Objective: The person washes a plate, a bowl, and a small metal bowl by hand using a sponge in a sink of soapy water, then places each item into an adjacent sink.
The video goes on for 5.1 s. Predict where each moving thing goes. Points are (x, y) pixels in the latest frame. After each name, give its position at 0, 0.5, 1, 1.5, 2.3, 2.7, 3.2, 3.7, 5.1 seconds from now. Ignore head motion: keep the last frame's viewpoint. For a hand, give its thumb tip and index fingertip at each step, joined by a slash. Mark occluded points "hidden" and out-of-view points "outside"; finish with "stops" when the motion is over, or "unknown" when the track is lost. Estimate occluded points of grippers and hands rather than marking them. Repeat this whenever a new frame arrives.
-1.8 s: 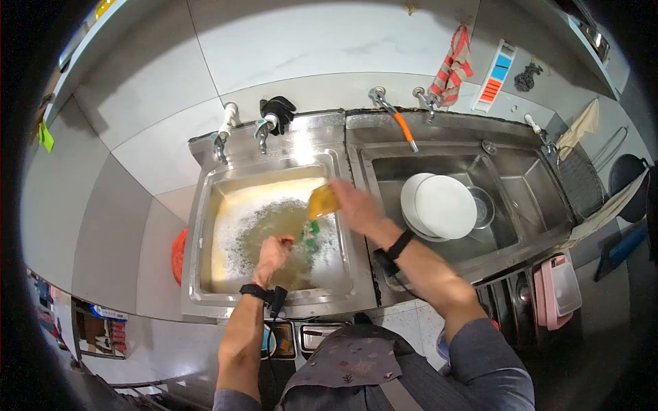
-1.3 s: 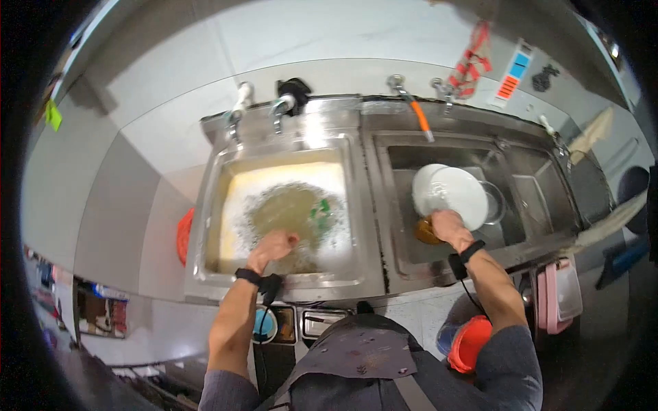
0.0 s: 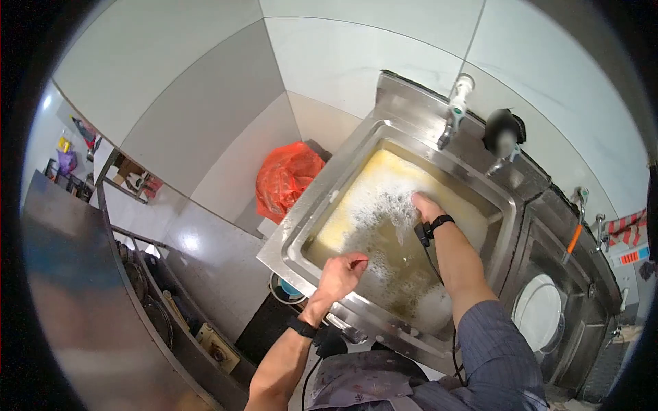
amber bowl: hidden hidden hidden (399, 271) (424, 254) (420, 243) (427, 249) (421, 239) (426, 235)
green scouring sponge: (451, 261) (451, 261) (451, 261) (451, 261) (426, 246) (425, 246) (424, 250) stops
left hand: (365, 264)/(365, 259) (363, 264)/(364, 257) (368, 270)/(366, 265) (392, 269)/(391, 270) (419, 260)/(415, 243) (414, 252)/(412, 230) (419, 261)/(422, 234) (410, 248)/(405, 226) (427, 241)/(416, 227)
right hand: (413, 191)/(416, 197) (357, 231)/(348, 225) (388, 277)/(392, 277) (422, 275)/(418, 267) (426, 259)/(430, 252) (427, 252)/(441, 231) (425, 257)/(441, 240) (421, 257)/(426, 264) (423, 249)/(419, 257)

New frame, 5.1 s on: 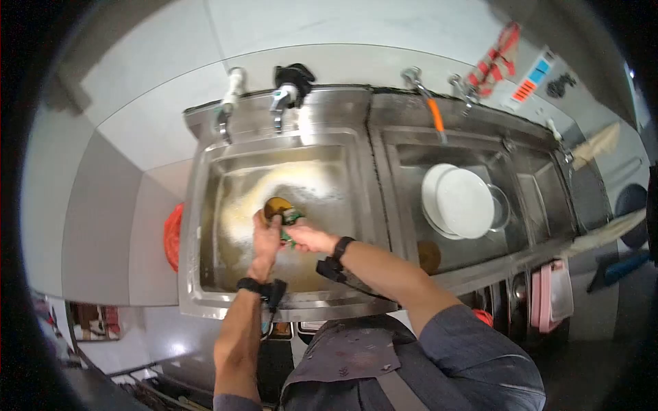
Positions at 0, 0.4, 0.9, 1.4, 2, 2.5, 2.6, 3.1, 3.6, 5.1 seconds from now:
amber bowl: (278, 212) (275, 215) (273, 212) (283, 235) (262, 231) (278, 231) (282, 232) (271, 206) (287, 228) (265, 231)
green scouring sponge: (290, 225) (290, 225) (287, 221) (275, 213) (289, 225) (260, 207) (264, 199) (290, 226) (309, 252) (298, 247)
left hand: (279, 216)/(268, 212) (279, 219)/(265, 211) (275, 215)/(257, 209) (269, 242)/(270, 227) (261, 240)/(264, 237) (279, 227)/(279, 230) (285, 229)/(287, 231) (272, 214)/(279, 213) (268, 236)/(266, 230) (270, 235)/(267, 224)
right hand: (284, 224)/(289, 232) (283, 226)/(290, 236) (282, 227)/(287, 233) (279, 223)/(292, 216) (294, 224)/(291, 220) (265, 230)/(257, 215) (265, 214)/(263, 207) (290, 206)/(284, 213) (301, 227)/(306, 226) (288, 236)/(294, 217)

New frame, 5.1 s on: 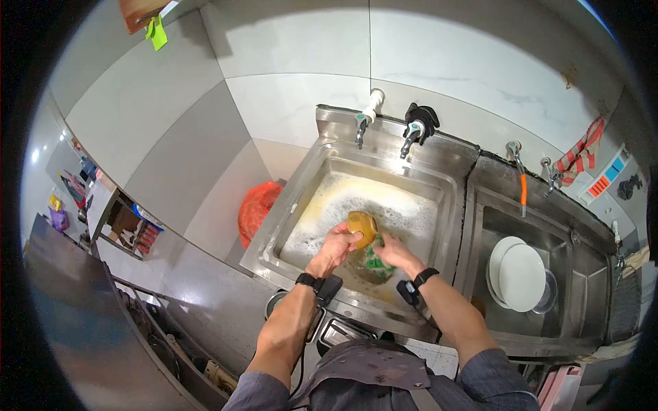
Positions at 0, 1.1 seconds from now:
amber bowl: (360, 229) (370, 246)
green scouring sponge: (376, 257) (394, 274)
right hand: (374, 244)/(383, 231) (384, 250)/(387, 249)

